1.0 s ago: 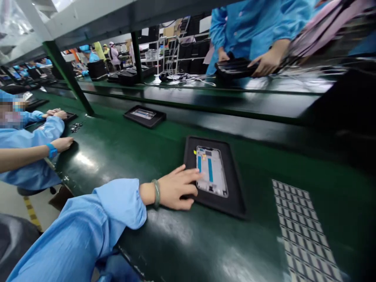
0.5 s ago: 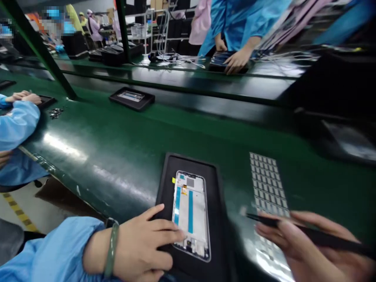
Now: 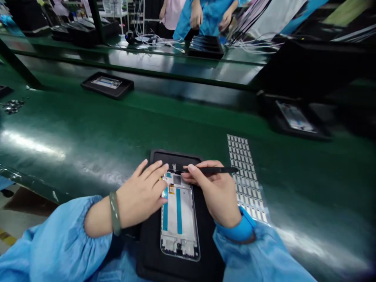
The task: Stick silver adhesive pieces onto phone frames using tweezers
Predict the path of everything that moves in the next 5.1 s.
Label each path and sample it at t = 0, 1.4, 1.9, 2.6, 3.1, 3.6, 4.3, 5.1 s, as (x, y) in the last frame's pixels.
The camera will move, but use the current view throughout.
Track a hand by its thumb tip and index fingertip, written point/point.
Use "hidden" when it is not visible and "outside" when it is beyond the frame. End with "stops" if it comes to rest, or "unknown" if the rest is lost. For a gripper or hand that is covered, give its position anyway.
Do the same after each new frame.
black tweezers: (209, 170) (220, 175) (207, 171) (197, 172) (198, 173) (197, 173) (195, 176) (198, 161)
small silver adhesive piece: (175, 167) (184, 165) (172, 166) (167, 169) stops
left hand: (166, 198)/(167, 188) (172, 169)/(170, 171) (161, 186)/(162, 178) (162, 188)/(163, 178) (162, 187)/(163, 178) (162, 187)/(163, 178) (161, 184)/(168, 176) (164, 183)/(170, 174)
right hand: (189, 166)/(199, 166) (200, 165)/(210, 168) (187, 165)/(196, 168) (179, 168)/(186, 171) (179, 169)/(186, 172) (178, 169)/(186, 172) (177, 172)/(183, 175) (179, 158)/(185, 157)

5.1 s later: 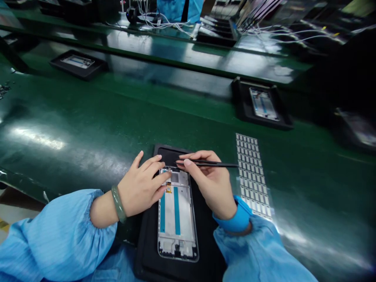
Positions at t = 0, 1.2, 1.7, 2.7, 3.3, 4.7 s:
black tweezers: (207, 164) (199, 167) (198, 166) (196, 170) (196, 171) (194, 165)
right hand: (184, 159)/(190, 158) (179, 164)/(183, 163) (178, 163)/(182, 163) (178, 167)/(180, 166) (179, 167)/(180, 166) (175, 162)/(179, 161)

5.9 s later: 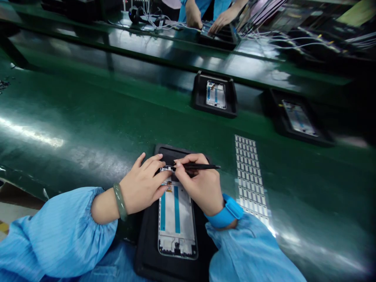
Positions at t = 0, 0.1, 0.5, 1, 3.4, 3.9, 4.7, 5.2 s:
black tray with phone frame: (177, 212) (177, 212) (177, 212) (179, 215) (128, 76) (136, 65) stops
white-taped black tray with phone frame: (215, 95) (215, 95) (215, 95) (215, 95) (215, 95) (215, 95) (233, 108) (239, 200)
black tweezers: (194, 167) (195, 167) (193, 165) (194, 165) hidden hidden (348, 238) (305, 241)
left hand: (165, 184)/(171, 174) (165, 184)/(172, 174) (166, 184)/(172, 173) (166, 184)/(171, 174) (133, 102)/(131, 95) (160, 99)/(160, 87) (177, 129)/(177, 128) (178, 237)/(180, 236)

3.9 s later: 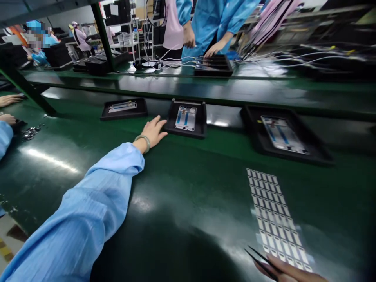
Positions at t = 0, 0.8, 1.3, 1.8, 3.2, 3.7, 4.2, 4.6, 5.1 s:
white-taped black tray with phone frame: (186, 118) (189, 145) (203, 256) (194, 256) (185, 266) (185, 250) stops
black tweezers: hidden outside outside outside (243, 222) (216, 207) stops
small silver adhesive piece: hidden hidden outside outside (196, 218) (184, 212) stops
left hand: (159, 132)/(158, 122) (173, 164)/(174, 162) outside outside (181, 224)/(179, 214) (178, 233)/(176, 219) (178, 233)/(176, 220) (178, 233)/(176, 220) (178, 231)/(185, 219)

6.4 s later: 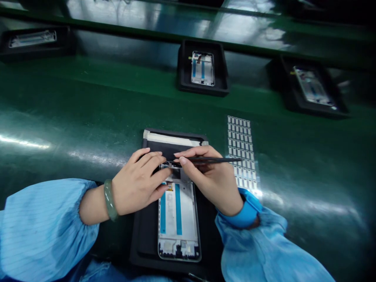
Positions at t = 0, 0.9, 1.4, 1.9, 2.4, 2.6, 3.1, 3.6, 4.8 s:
black tweezers: (207, 161) (208, 166) (204, 168) (200, 168) (203, 162) (202, 163) (207, 161) (206, 161) (199, 161)
left hand: (167, 183)/(171, 172) (168, 184)/(171, 169) (167, 184)/(171, 169) (170, 188)/(171, 168) (170, 192)/(172, 169) unknown
right hand: (180, 158)/(182, 155) (181, 162)/(180, 157) (181, 160)/(179, 158) (178, 162)/(177, 161) (179, 159)/(181, 156) (178, 159)/(180, 157) (182, 157)/(185, 156) (181, 157)/(185, 156) (177, 158)/(179, 157)

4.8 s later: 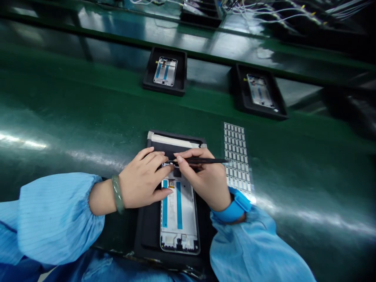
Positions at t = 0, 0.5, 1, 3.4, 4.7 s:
white-taped black tray with phone frame: (177, 201) (178, 201) (178, 204) (88, 50) (88, 50)
black tray with phone frame: (166, 71) (166, 71) (166, 71) (145, 67) (157, 74)
black tweezers: (200, 161) (197, 157) (200, 159) hidden (309, 216)
left hand: (172, 189)/(173, 168) (171, 189)/(174, 169) (168, 187)/(172, 167) (128, 87)/(129, 77) (150, 91)/(150, 89)

